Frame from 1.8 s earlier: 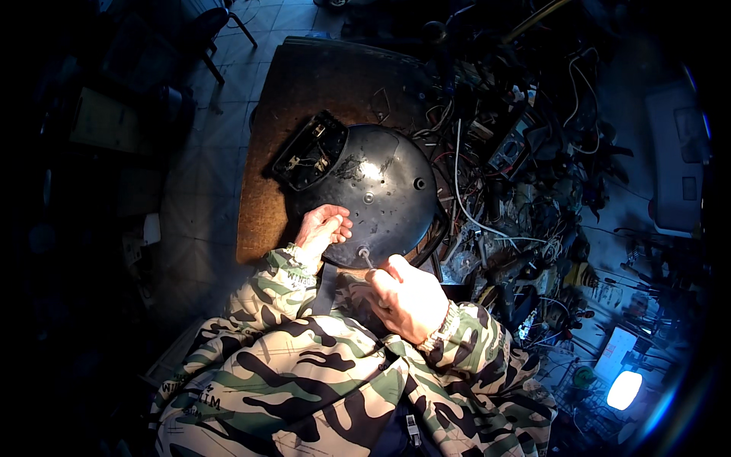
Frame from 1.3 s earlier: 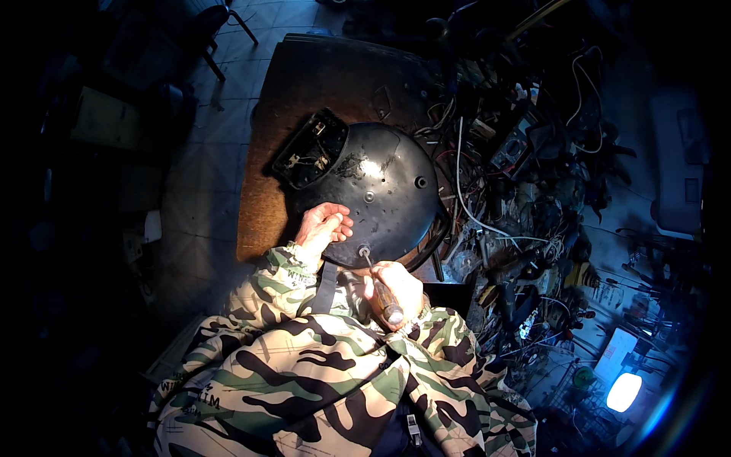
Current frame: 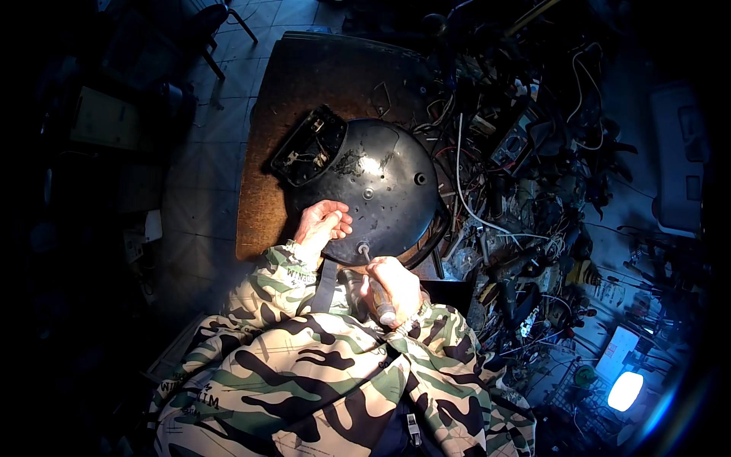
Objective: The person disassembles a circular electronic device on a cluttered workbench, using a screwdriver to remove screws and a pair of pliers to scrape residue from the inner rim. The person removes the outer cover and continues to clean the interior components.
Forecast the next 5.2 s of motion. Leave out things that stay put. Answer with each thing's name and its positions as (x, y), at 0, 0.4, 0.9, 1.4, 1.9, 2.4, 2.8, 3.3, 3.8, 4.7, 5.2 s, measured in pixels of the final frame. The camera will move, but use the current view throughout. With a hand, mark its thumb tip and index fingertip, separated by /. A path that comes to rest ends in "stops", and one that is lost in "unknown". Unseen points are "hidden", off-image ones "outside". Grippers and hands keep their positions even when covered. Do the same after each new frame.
amber-handled screwdriver: (379, 295) (380, 297) (381, 300) (379, 294) (383, 299) (386, 303) (387, 303) (403, 288) (451, 239) (425, 268) (452, 263)
right hand: (371, 287)/(372, 273) (368, 293)/(370, 277) (371, 293)/(372, 278) (367, 292)/(370, 275) (372, 289)/(374, 276) (376, 291)/(377, 279) (376, 295)/(378, 284) (383, 276)/(393, 272) (431, 228)/(423, 244) (403, 257)/(405, 263) (446, 245)/(435, 254)

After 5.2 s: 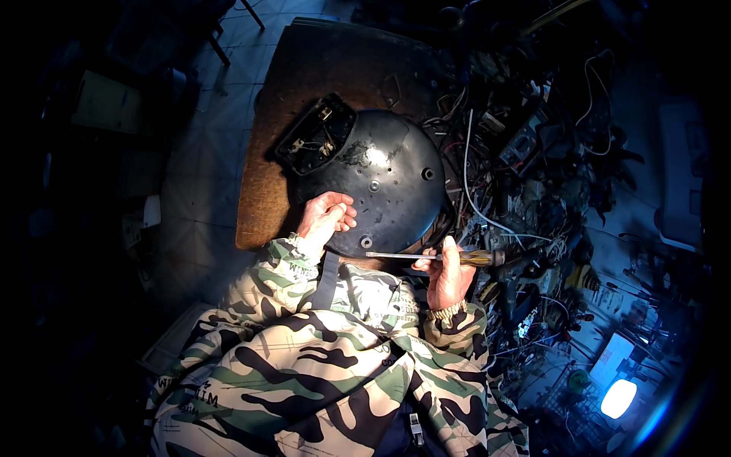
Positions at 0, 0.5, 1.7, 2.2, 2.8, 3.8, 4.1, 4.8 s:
amber-handled screwdriver: (455, 258) (451, 263) (388, 279) (391, 285) (392, 292) (389, 285) (390, 287) (391, 291)
left hand: (344, 208)/(350, 203) (365, 251)/(364, 243) (309, 224)/(303, 234) (314, 222)/(310, 232) (320, 224)/(316, 232) (330, 228)/(326, 231) stops
right hand: (450, 240)/(438, 249) (442, 245)/(433, 251) (373, 270)/(379, 258) (374, 273)/(381, 265) (378, 278)/(385, 273) (374, 272)/(380, 262) (375, 276)/(381, 267) (377, 277)/(385, 273)

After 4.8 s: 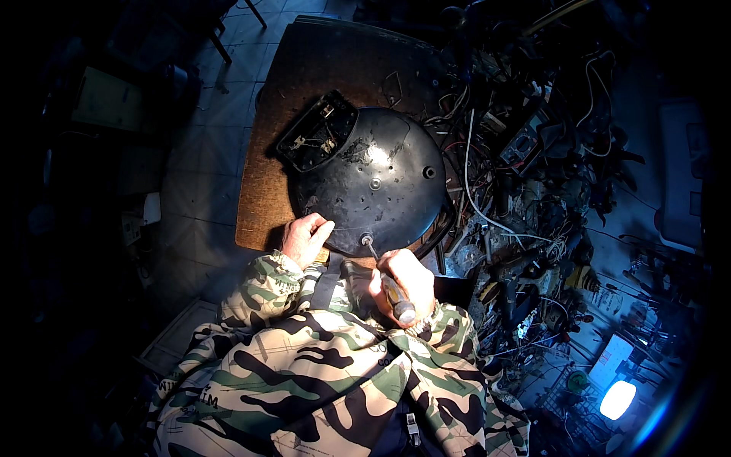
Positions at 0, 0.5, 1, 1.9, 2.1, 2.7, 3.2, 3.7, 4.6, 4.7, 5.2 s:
amber-handled screwdriver: (392, 290) (392, 290) (390, 283) (393, 284) (446, 298) (598, 320) (617, 317) (639, 282) (542, 291) (488, 291) (405, 285)
left hand: (331, 226)/(326, 229) (332, 227)/(326, 230) (332, 227)/(326, 230) (327, 230)/(323, 230) (326, 223)/(322, 229) (408, 183)/(399, 167) (432, 169)/(423, 159) (421, 162)/(410, 159) (340, 205)/(327, 209) (346, 212)/(335, 216) (354, 218)/(346, 222)
right hand: (378, 275)/(386, 272) (381, 276)/(385, 270) (378, 270)/(382, 262) (378, 273)/(383, 263) (423, 280)/(432, 273) (600, 312)/(611, 316) (624, 312)/(632, 316) (643, 286)/(647, 288) (532, 278)/(545, 268) (471, 280)/(481, 269) (386, 274)/(393, 264)

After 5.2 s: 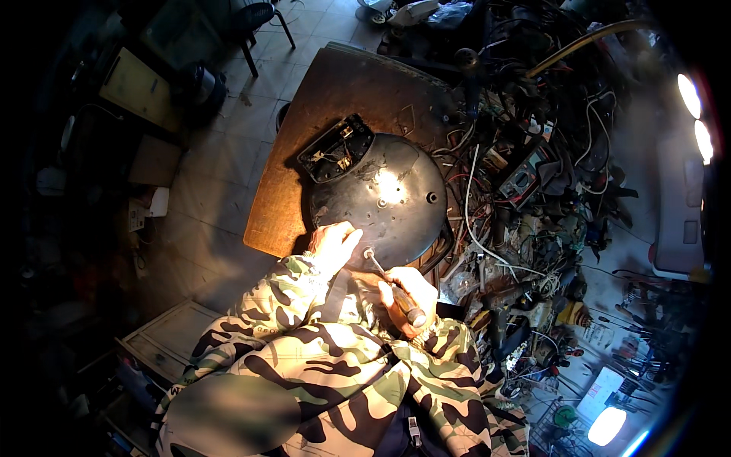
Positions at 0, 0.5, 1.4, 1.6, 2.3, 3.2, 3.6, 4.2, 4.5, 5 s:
amber-handled screwdriver: (400, 296) (383, 286) (388, 295) (389, 295) (402, 302) (470, 356) (473, 342) hidden hidden hidden
left hand: (359, 233)/(350, 237) (359, 233)/(351, 236) (360, 233)/(351, 237) (360, 233)/(351, 236) (364, 259)/(366, 243) (421, 120)/(426, 120) (420, 151)/(439, 164) (481, 216)/(485, 218) (513, 291)/(521, 268) (492, 259)/(486, 241)
right hand: (383, 284)/(390, 275) (369, 278)/(376, 267) (370, 280)/(380, 275) (369, 281)/(380, 277) (382, 288)/(392, 280) (465, 336)/(468, 333) (473, 327)/(468, 327) (480, 246)/(458, 242) (499, 266)/(490, 250) (514, 315)/(516, 309)

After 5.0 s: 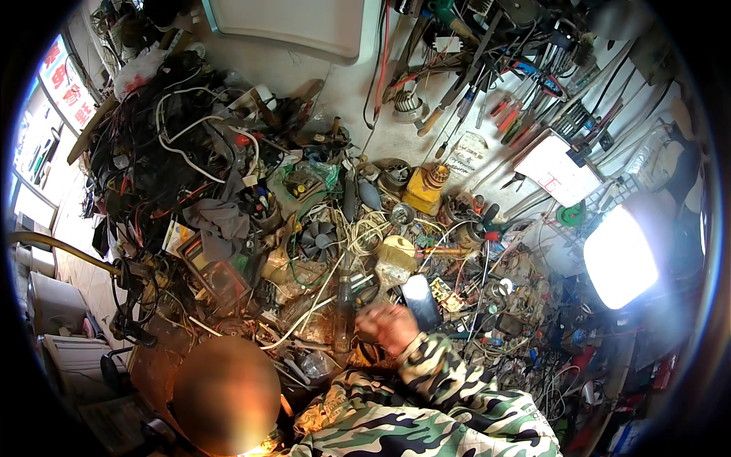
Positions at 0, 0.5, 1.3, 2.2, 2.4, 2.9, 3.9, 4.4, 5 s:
round black appliance cover: (226, 393) (226, 393) (226, 393) (233, 405) (230, 406) (219, 415) (161, 447) stops
left hand: (261, 378)/(254, 364) (264, 384)/(262, 377) (255, 433)/(251, 429) (199, 426)/(198, 422) (198, 426)/(198, 421) (199, 425)/(200, 420) outside outside outside
right hand: (372, 314)/(366, 310) (415, 201)/(407, 203) (328, 320)/(328, 317) (294, 373)/(300, 360) (289, 371)/(297, 360) (251, 399)/(258, 394) (170, 438)/(175, 436) (264, 420)/(269, 420) (199, 432)/(192, 417)

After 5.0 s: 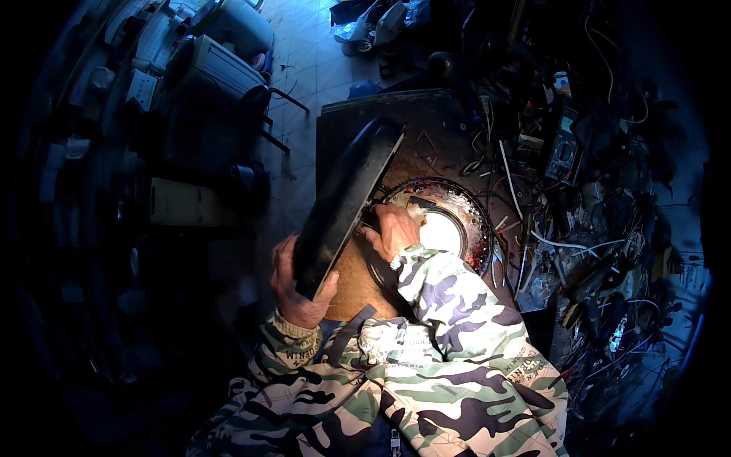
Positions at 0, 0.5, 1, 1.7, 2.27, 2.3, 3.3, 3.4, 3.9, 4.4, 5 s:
round black appliance cover: (345, 206) (365, 216) (382, 223) (372, 218) (350, 211) (349, 211) (318, 185) (323, 190) (331, 198) stops
left hand: (335, 272)/(302, 236) (348, 282)/(313, 241) (362, 288)/(321, 246) (356, 284)/(319, 244) (333, 278)/(303, 244) (331, 279)/(301, 245) (288, 254)/(264, 219) (297, 261)/(269, 225) (319, 265)/(295, 235) (311, 266)/(290, 235) (308, 268)/(290, 239)
right hand: (369, 229)/(379, 209) (383, 259)/(381, 239) (409, 245)/(406, 252) (389, 260)/(393, 264) (412, 223)/(418, 223) (413, 223)/(418, 223) (404, 226)/(405, 225) (384, 228)/(384, 220) (354, 211)/(357, 205) (347, 207)/(348, 201) (354, 205)/(357, 202)

